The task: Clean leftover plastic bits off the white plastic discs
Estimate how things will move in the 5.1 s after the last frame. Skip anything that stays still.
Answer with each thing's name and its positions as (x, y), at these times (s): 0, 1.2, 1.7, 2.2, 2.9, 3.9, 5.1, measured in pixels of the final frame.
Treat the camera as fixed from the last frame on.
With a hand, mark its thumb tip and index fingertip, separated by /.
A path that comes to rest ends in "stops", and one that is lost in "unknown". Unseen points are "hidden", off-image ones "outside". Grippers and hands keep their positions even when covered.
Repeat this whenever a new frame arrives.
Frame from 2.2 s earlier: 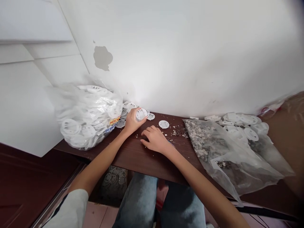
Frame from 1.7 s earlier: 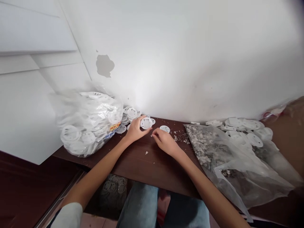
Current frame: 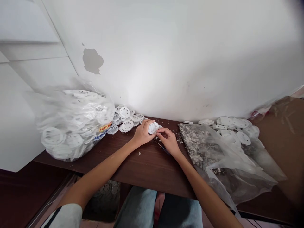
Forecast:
white plastic disc: (153, 128) (156, 129) (156, 130) (157, 131) (157, 133) (158, 132) (160, 130)
left hand: (155, 132)/(154, 121) (159, 134)/(157, 122) (160, 135)/(157, 122) (160, 137)/(158, 124) (161, 140)/(159, 126) (161, 138)/(159, 125) (158, 134)/(157, 131)

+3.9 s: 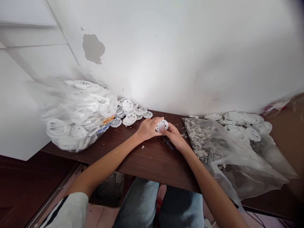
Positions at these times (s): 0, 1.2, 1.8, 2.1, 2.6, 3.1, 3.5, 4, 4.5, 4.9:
white plastic disc: (162, 126) (163, 123) (160, 125) (152, 121) (151, 123) (153, 125) (153, 125) (153, 125) (153, 125) (149, 126)
small dark-handled screwdriver: (168, 142) (168, 142) (168, 142) (166, 141) (169, 130) (163, 132) (162, 131) (162, 132) (163, 131) (173, 127)
left hand: (165, 132)/(164, 119) (161, 128)/(161, 124) (164, 125)/(166, 120) (157, 117)/(159, 116) (152, 114)/(156, 121) (155, 116)/(158, 125) (155, 116)/(158, 126) (156, 117)/(158, 126) (156, 117)/(158, 126) (155, 127)/(156, 126)
right hand: (161, 128)/(160, 125) (164, 125)/(162, 122) (164, 126)/(165, 119) (162, 130)/(165, 129) (166, 129)/(166, 130) (159, 131)/(158, 130) (159, 131)/(159, 131) (160, 131)/(159, 132) (160, 131)/(160, 132) (169, 124)/(167, 125)

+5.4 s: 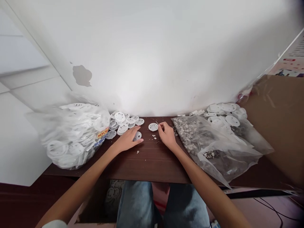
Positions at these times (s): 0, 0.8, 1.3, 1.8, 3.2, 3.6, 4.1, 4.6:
white plastic disc: (137, 136) (137, 135) (137, 136) (137, 136) (152, 124) (147, 126) (147, 129) (147, 129)
small dark-handled screwdriver: (161, 127) (160, 129) (159, 129) (159, 130) (163, 124) (158, 127) (156, 132) (155, 133)
left hand: (142, 140)/(141, 127) (138, 138)/(140, 131) (138, 139)/(142, 132) (138, 139)/(141, 132) (148, 120)/(155, 121) (146, 120)/(150, 123) (147, 123)/(151, 128) (147, 123)/(151, 127)
right hand: (159, 126)/(158, 127) (157, 128)/(156, 130) (157, 129)/(156, 130) (156, 129)/(156, 131) (158, 122)/(158, 124) (155, 126)/(157, 128) (154, 131)/(155, 133) (153, 132)/(154, 133)

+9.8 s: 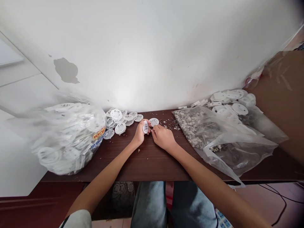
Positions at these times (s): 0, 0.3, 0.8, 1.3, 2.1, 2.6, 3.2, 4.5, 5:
small dark-handled screwdriver: (153, 130) (153, 130) (153, 130) (153, 130) (154, 128) (157, 125) (159, 123) stops
right hand: (153, 131)/(154, 132) (153, 131)/(154, 132) (153, 131)/(154, 132) (152, 130)/(154, 132) (154, 129)/(156, 131) (151, 125)/(152, 127) (153, 124)/(155, 121) (152, 124)/(156, 125) (152, 126)/(155, 126)

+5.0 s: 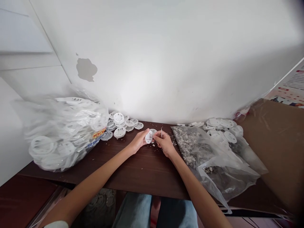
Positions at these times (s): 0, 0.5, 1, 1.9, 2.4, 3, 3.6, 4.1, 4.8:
small dark-handled screwdriver: (161, 135) (160, 135) (159, 135) (162, 134) (161, 134) (159, 136) (160, 135) (160, 137) (155, 141)
right hand: (153, 136)/(155, 136) (153, 138)/(154, 137) (153, 137)/(153, 138) (154, 136)/(155, 136) (153, 136)/(154, 137) (152, 137)/(154, 140) (151, 138)/(155, 139) (156, 136)/(156, 139) (153, 140)/(153, 142)

